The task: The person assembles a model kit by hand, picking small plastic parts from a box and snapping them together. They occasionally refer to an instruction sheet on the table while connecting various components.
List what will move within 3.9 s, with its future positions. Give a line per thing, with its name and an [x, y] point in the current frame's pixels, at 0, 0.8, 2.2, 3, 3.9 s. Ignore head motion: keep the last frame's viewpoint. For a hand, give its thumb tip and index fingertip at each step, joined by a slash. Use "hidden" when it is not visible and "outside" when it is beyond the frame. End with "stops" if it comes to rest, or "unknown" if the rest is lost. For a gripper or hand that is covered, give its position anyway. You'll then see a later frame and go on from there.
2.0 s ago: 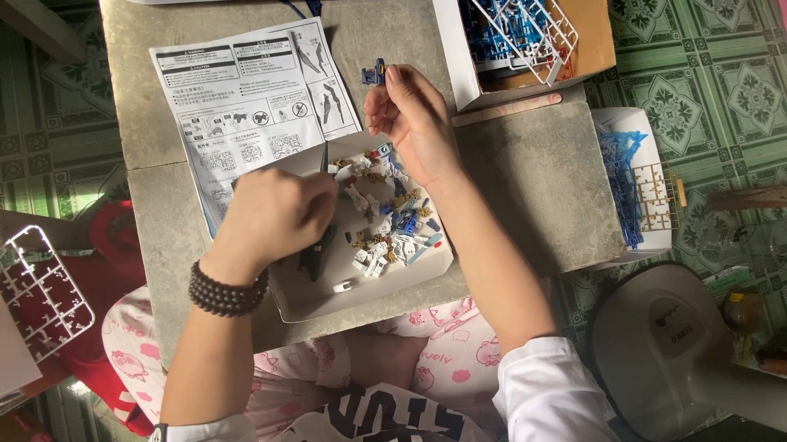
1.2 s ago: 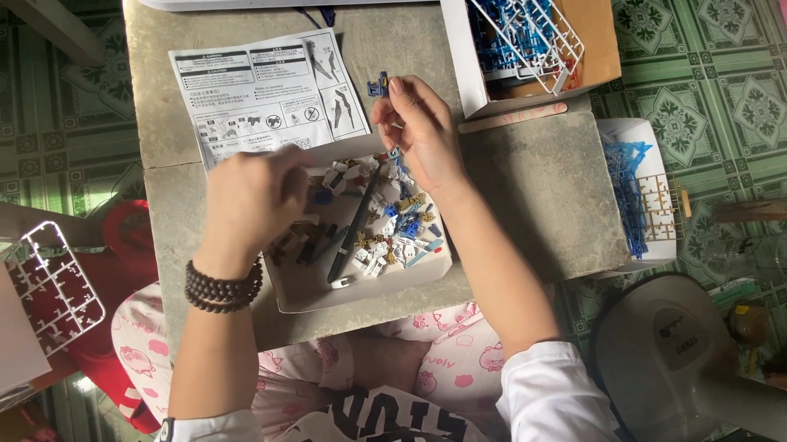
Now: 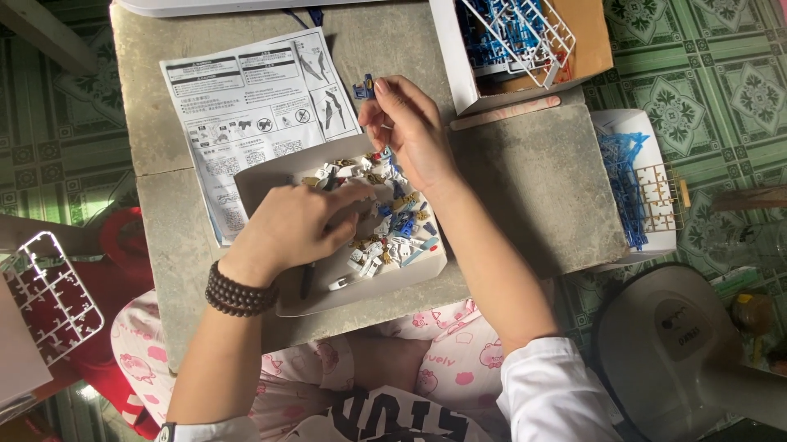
small blue model assembly: [364, 88] [388, 77] [383, 76] [385, 77] [434, 50]
left hand: [345, 221]/[364, 186] [341, 252]/[366, 245] [334, 218]/[344, 221] [326, 190]/[335, 177] [342, 207]/[354, 185]
right hand: [380, 91]/[371, 99] [407, 80]/[395, 87] [403, 77]/[390, 86] [404, 76]/[386, 90] [452, 58]/[442, 60]

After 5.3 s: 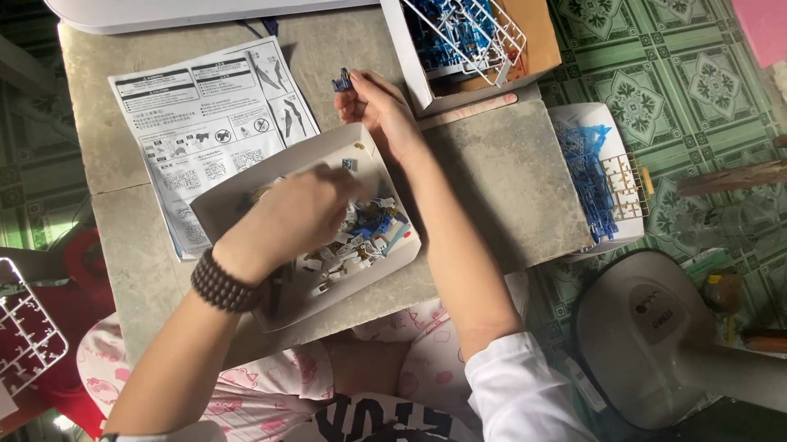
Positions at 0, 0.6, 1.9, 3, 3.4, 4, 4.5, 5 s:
black pen-shaped tool: [275, 292] [275, 292] [176, 264] [283, 237] [270, 234] [232, 213] [298, 257] [330, 272]
left hand: [337, 202]/[363, 196] [225, 215]/[257, 225] [200, 246]/[237, 245] [303, 237]/[312, 217] [302, 238]/[305, 229] [263, 200]/[265, 211] [313, 257]/[326, 237] [343, 265]/[359, 241]

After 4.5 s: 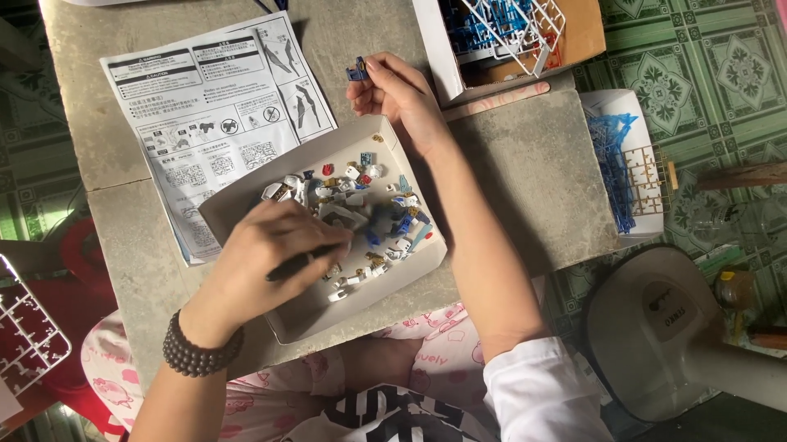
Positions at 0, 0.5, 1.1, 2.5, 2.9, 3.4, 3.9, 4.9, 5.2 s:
small blue model assembly: [357, 71] [361, 74] [360, 72] [361, 61] [366, 58] [360, 64] [278, 127] [241, 143] [237, 148]
black pen-shaped tool: [310, 257] [344, 273] [350, 274] hidden hidden [354, 229] stops
tiny dark plastic part: hidden hidden hidden hidden hidden [274, 123] [209, 141] [222, 147] [223, 150]
left hand: [330, 262]/[344, 241] [363, 270]/[381, 245] [363, 281]/[372, 265] [403, 191]/[400, 187] [404, 195]/[403, 194] [265, 134]/[270, 132] [199, 147]/[210, 143] [215, 159]/[218, 148] [220, 159]/[222, 153]
right hand: [373, 66]/[359, 77] [376, 70]/[361, 77] [376, 69]/[361, 75] [378, 57]/[363, 63] [379, 47]/[370, 56] [376, 55]/[368, 67] [279, 103]/[285, 128] [246, 118]/[252, 149] [233, 124]/[242, 156]

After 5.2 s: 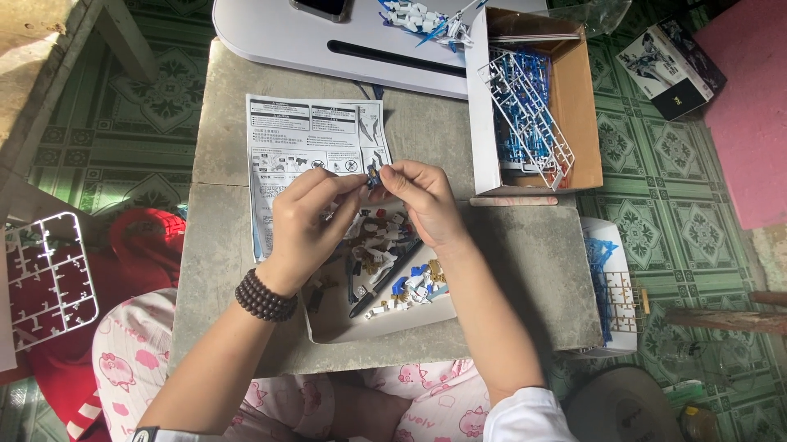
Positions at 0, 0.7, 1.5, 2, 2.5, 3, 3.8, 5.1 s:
tiny dark plastic part: [366, 179] [359, 182] [348, 169] [357, 179] [356, 177] hidden hidden hidden
left hand: [361, 184]/[367, 180] [355, 184]/[354, 181] [339, 171]/[340, 162] [354, 183]/[351, 177] [355, 181]/[355, 175] [352, 178]/[350, 175] [356, 180]/[351, 166] [362, 181]/[363, 185]
right hand: [377, 166]/[372, 187] [378, 167]/[372, 183] [379, 167]/[372, 179] [381, 167]/[373, 170] [377, 178]/[371, 167] [373, 182]/[368, 169] [371, 183]/[365, 173] [378, 177]/[374, 173]

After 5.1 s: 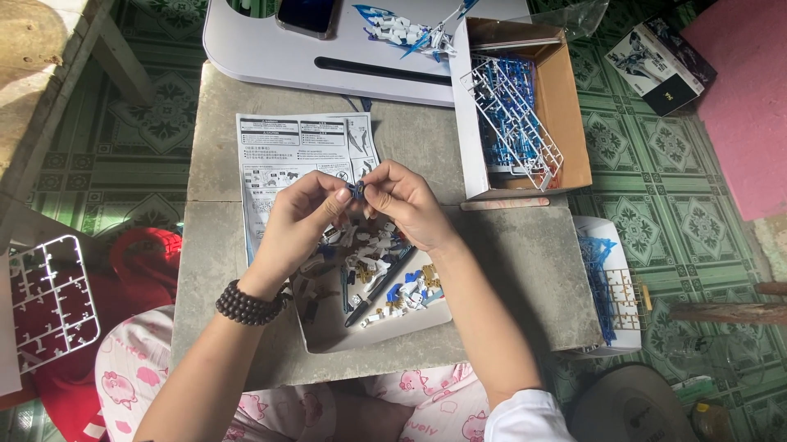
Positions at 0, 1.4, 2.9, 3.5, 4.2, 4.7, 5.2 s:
left hand: [349, 191]/[351, 195] [347, 204]/[351, 194] [343, 200]/[349, 200] [347, 208]/[352, 210] [345, 195]/[350, 208] [366, 209]/[354, 203] [361, 209]/[356, 221]
right hand: [366, 187]/[361, 183] [363, 194]/[359, 189] [368, 191]/[357, 184] [365, 202]/[360, 196] [366, 186]/[358, 185] [369, 180]/[355, 180] [373, 176]/[349, 180]

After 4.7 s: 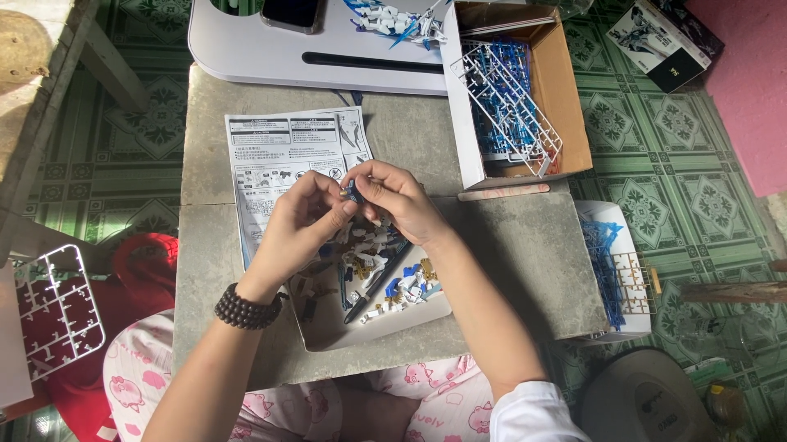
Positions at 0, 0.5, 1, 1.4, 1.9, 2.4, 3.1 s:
left hand: [356, 206]/[344, 200] [351, 205]/[348, 218] [351, 205]/[354, 224] [341, 195]/[350, 222] [348, 206]/[350, 220] [344, 204]/[347, 219] [335, 207]/[342, 221]
right hand: [359, 176]/[345, 176] [363, 172]/[340, 177] [364, 177]/[350, 175] [363, 181]/[353, 171] [358, 187]/[351, 181] [351, 191]/[346, 189] [350, 189]/[346, 188]

